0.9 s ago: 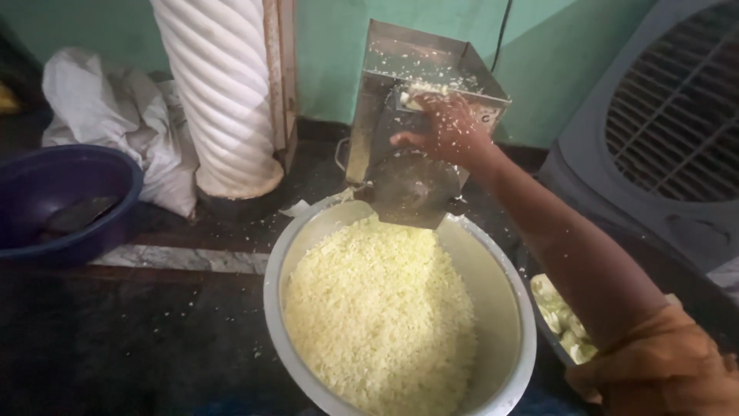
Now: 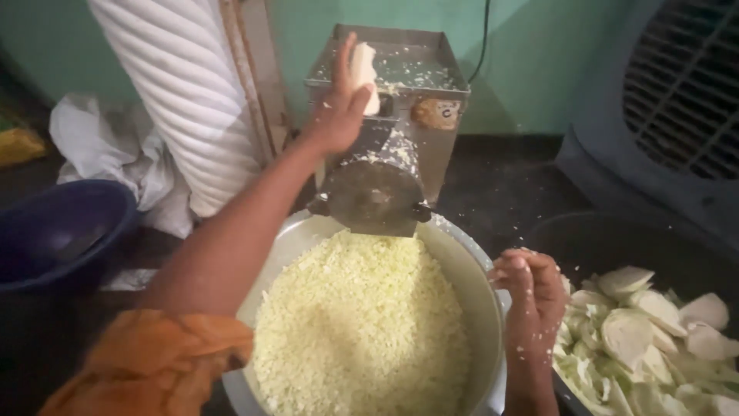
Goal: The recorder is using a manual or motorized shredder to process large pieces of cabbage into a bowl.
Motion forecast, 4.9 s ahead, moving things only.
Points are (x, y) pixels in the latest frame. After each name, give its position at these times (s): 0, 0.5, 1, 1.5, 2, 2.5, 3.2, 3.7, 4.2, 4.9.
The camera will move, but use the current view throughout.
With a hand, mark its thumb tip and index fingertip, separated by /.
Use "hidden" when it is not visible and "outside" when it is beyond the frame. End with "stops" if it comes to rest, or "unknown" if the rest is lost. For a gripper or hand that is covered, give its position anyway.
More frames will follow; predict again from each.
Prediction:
pale cabbage wedge: (365, 76) (368, 92) hidden hidden hidden hidden hidden hidden hidden hidden
handful of shredded cabbage: hidden hidden hidden hidden hidden hidden hidden hidden (363, 332) (373, 47)
left hand: (366, 90)/(347, 43) (373, 94)/(367, 88) (375, 103)/(369, 102) (366, 113)/(369, 83) (167, 317)/(167, 303) (226, 335)/(234, 338) (235, 334)/(242, 330) (229, 332)/(243, 328) (235, 330)/(255, 327) (238, 333)/(258, 331)
right hand: (524, 263)/(516, 259) (519, 260)/(511, 258) (511, 264)/(505, 259) (503, 263)/(497, 260) (429, 268)/(422, 261) (384, 262)/(403, 227) (324, 261)/(342, 231) (366, 288)/(367, 268) (375, 319)/(364, 307) (354, 46)/(376, 30)

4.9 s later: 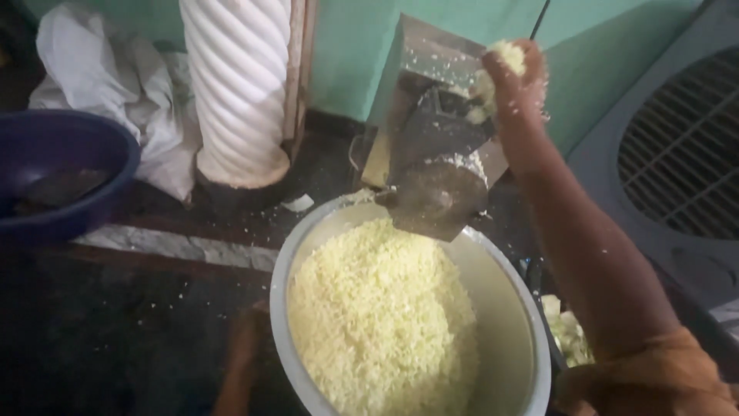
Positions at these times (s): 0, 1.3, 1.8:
right hand: (491, 55)/(510, 45) (411, 333)/(418, 283) (333, 317)/(343, 274)

